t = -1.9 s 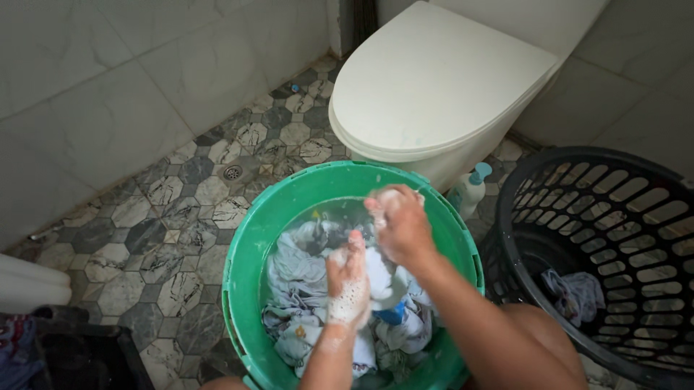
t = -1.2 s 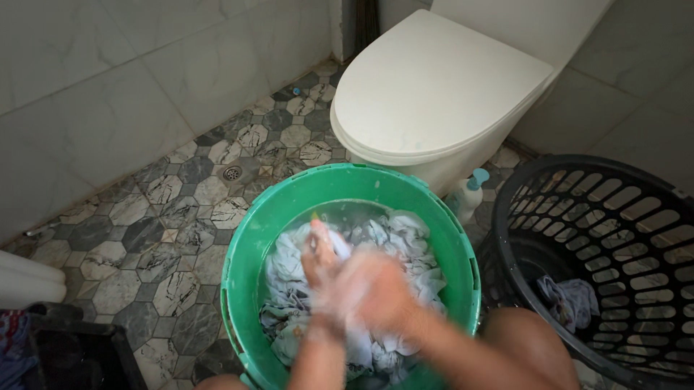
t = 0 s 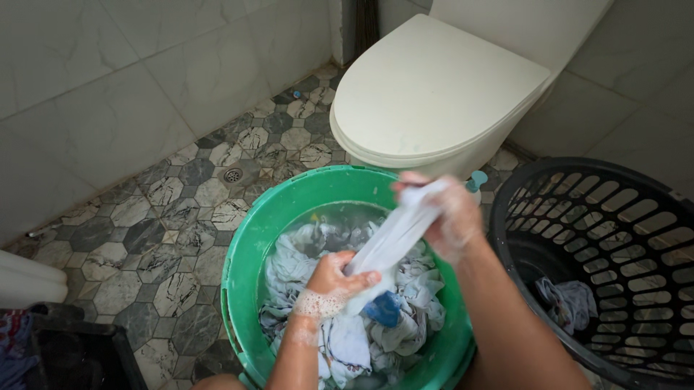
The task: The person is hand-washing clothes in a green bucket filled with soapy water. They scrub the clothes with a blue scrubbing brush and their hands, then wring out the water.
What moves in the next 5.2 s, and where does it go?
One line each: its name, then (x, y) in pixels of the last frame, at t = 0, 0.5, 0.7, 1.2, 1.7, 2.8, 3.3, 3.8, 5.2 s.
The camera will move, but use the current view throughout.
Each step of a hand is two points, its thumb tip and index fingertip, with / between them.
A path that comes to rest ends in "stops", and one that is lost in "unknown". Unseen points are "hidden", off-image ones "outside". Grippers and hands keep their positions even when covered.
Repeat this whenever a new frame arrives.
small white cloth: (393, 238) (354, 256) (361, 275) (358, 271) (343, 257) (385, 236) (350, 265) (366, 261) (378, 242)
left hand: (378, 277)/(373, 265) (351, 243)/(363, 252) (349, 242)/(362, 243) (331, 235)/(340, 242) (338, 230)/(350, 245) (349, 241)/(355, 235) (340, 236)/(353, 239) (365, 247)/(365, 242) (391, 274)/(376, 246)
right hand: (421, 203)/(419, 189) (350, 250)/(351, 241) (345, 247)/(346, 240) (365, 266)/(373, 269) (357, 230)/(364, 226) (426, 187)/(437, 187) (334, 259)/(345, 253) (363, 268)/(359, 227) (392, 217)/(388, 216)

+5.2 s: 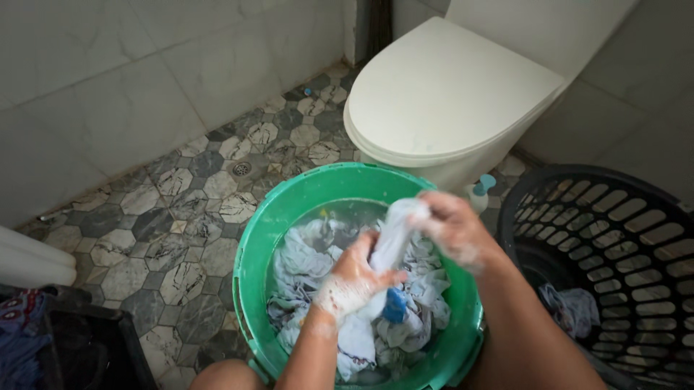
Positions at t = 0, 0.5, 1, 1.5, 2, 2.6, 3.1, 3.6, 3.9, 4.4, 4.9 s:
small white cloth: (391, 241) (424, 222) (374, 260) (374, 256) (389, 248) (371, 263) (364, 260) (372, 252) (372, 245) (406, 241) (373, 279)
left hand: (403, 272)/(388, 245) (375, 248)/(375, 238) (365, 236)/(377, 248) (353, 234)/(366, 246) (355, 231)/(358, 233) (366, 234)/(372, 240) (375, 233)/(368, 226) (362, 271)/(359, 255) (361, 249)/(361, 233) (388, 265)/(392, 259) (362, 286)/(367, 258)
right hand: (407, 217)/(403, 216) (470, 182)/(468, 173) (371, 257)/(369, 247) (377, 232)/(382, 228) (436, 211)/(436, 205) (367, 218)/(373, 225) (372, 234)/(359, 235) (401, 206)/(401, 191) (355, 268)/(354, 224) (395, 249)/(388, 210) (361, 307)/(350, 294)

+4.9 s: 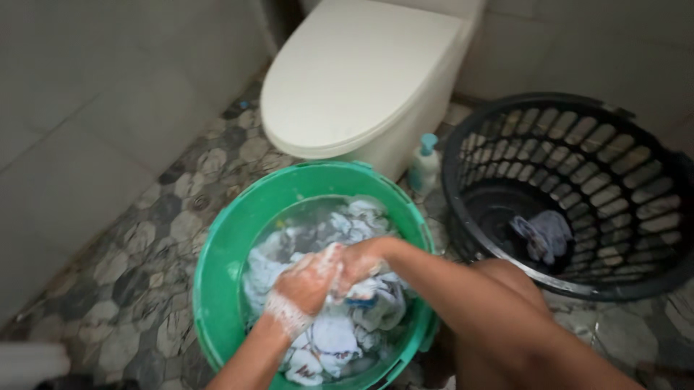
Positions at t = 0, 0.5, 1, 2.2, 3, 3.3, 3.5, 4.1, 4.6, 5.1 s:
small white cloth: (337, 266) (322, 259) (355, 199) (566, 256) stops
blue scrubbing block: (362, 297) (362, 297) (362, 297) (350, 280) (335, 235) (357, 232) (382, 210) (243, 78) (305, 171) (394, 187)
white garment with red and navy print: hidden hidden hidden (314, 253) (226, 181) (297, 200) (318, 210) (297, 169) (308, 219) (353, 213)
left hand: (332, 275)/(334, 247) (322, 266)/(320, 253) (339, 251)/(331, 230) (323, 256)/(313, 250) (240, 56)/(237, 56) (273, 138)/(259, 141) (263, 179)/(258, 182) (330, 255)/(330, 257) (393, 219)/(381, 202) (339, 207)/(335, 200)
right hand: (343, 294)/(332, 283) (322, 282)/(312, 273) (358, 219)/(367, 191) (366, 286)/(344, 262) (327, 238)/(318, 203) (349, 205)/(346, 196) (381, 177)/(379, 173) (242, 57)/(241, 44) (276, 150)/(284, 120) (387, 169)/(389, 152)

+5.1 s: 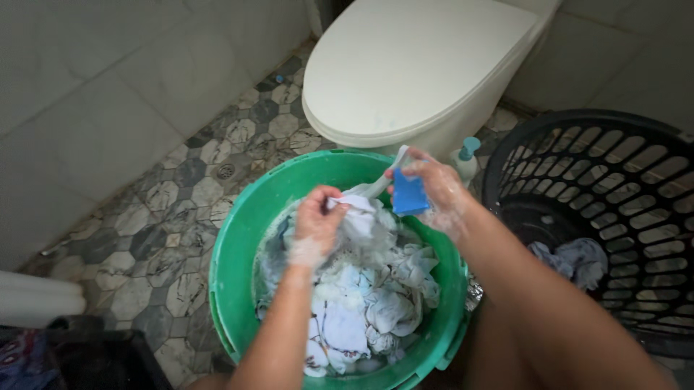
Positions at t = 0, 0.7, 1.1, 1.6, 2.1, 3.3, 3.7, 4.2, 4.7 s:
blue scrubbing block: (409, 190) (357, 274) (367, 279) (387, 210) hidden (355, 228) (350, 224) (344, 219) (337, 215)
white garment with red and navy print: (361, 214) (333, 230) (336, 235) (324, 244) (361, 209) (328, 228) (363, 215) (343, 219) (313, 235)
left hand: (346, 206)/(341, 199) (313, 221)/(305, 219) (311, 227)/(311, 227) (306, 205)/(310, 204) (333, 166)/(344, 168) (299, 219)/(321, 204) (326, 208)/(353, 186) (329, 225)/(332, 214) (324, 242)/(338, 222)
right hand: (401, 169)/(402, 149) (337, 250)/(331, 244) (340, 250)/(337, 251) (391, 187)/(388, 180) (341, 224)/(337, 205) (355, 210)/(357, 204) (353, 208)/(347, 204) (339, 228)/(336, 217) (325, 224)/(334, 205)

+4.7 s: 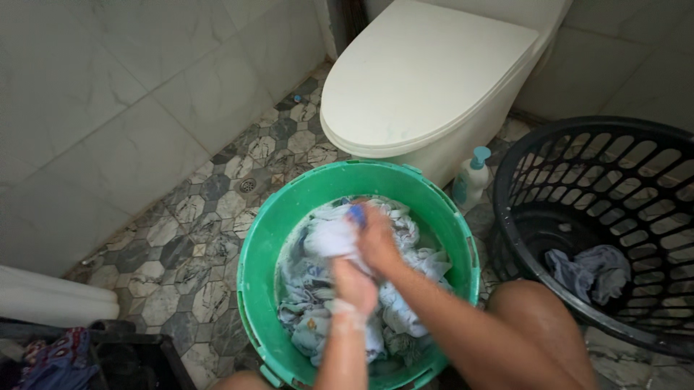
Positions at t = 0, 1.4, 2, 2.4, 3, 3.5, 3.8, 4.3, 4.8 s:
blue scrubbing block: (357, 216) (373, 216) (374, 216) (375, 215) (377, 304) stops
white garment with red and navy print: (334, 235) (353, 234) (369, 221) (356, 226) (323, 255) (347, 232) (346, 242) (357, 241) (352, 239)
left hand: (345, 242)/(357, 224) (329, 220)/(351, 218) (360, 227)/(350, 218) (361, 233)/(360, 232) (310, 261)/(324, 239) (321, 244)/(322, 230) (331, 237)/(342, 246) (348, 237)/(352, 230) (363, 265)/(357, 240)
right hand: (346, 225)/(354, 207) (366, 218)/(375, 205) (368, 219)/(364, 215) (362, 211)/(363, 209) (343, 265)/(336, 226) (374, 205)/(375, 189) (335, 237)/(344, 232) (355, 246)/(355, 230) (370, 257)/(369, 248)

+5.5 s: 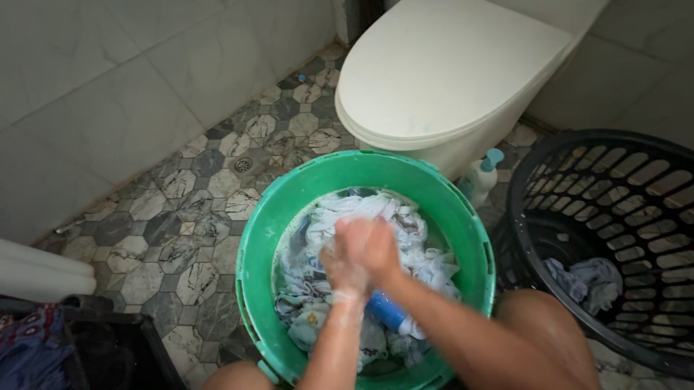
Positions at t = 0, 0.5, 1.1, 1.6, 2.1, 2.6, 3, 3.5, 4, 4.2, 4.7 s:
white garment with red and navy print: (358, 222) (369, 231) (349, 231) (363, 228) (366, 218) (356, 232) (375, 217) (345, 228) (356, 218) (361, 230) (365, 225)
left hand: (339, 224)/(357, 238) (371, 242)/(364, 242) (349, 236)/(344, 222) (366, 220)/(367, 213) (351, 214)/(346, 204) (358, 224)/(368, 230) (379, 241)/(373, 217) (329, 222)/(355, 229) (340, 214)/(351, 235) (346, 210)/(361, 219) (333, 210)/(341, 220)
right hand: (337, 244)/(347, 239) (385, 246)/(379, 233) (334, 243)/(341, 229) (376, 252)/(385, 245) (372, 212)/(393, 192) (358, 199)/(366, 205) (394, 219)/(386, 205) (351, 208)/(356, 210) (335, 246)/(339, 243) (360, 228)/(360, 215) (391, 199)/(393, 203)

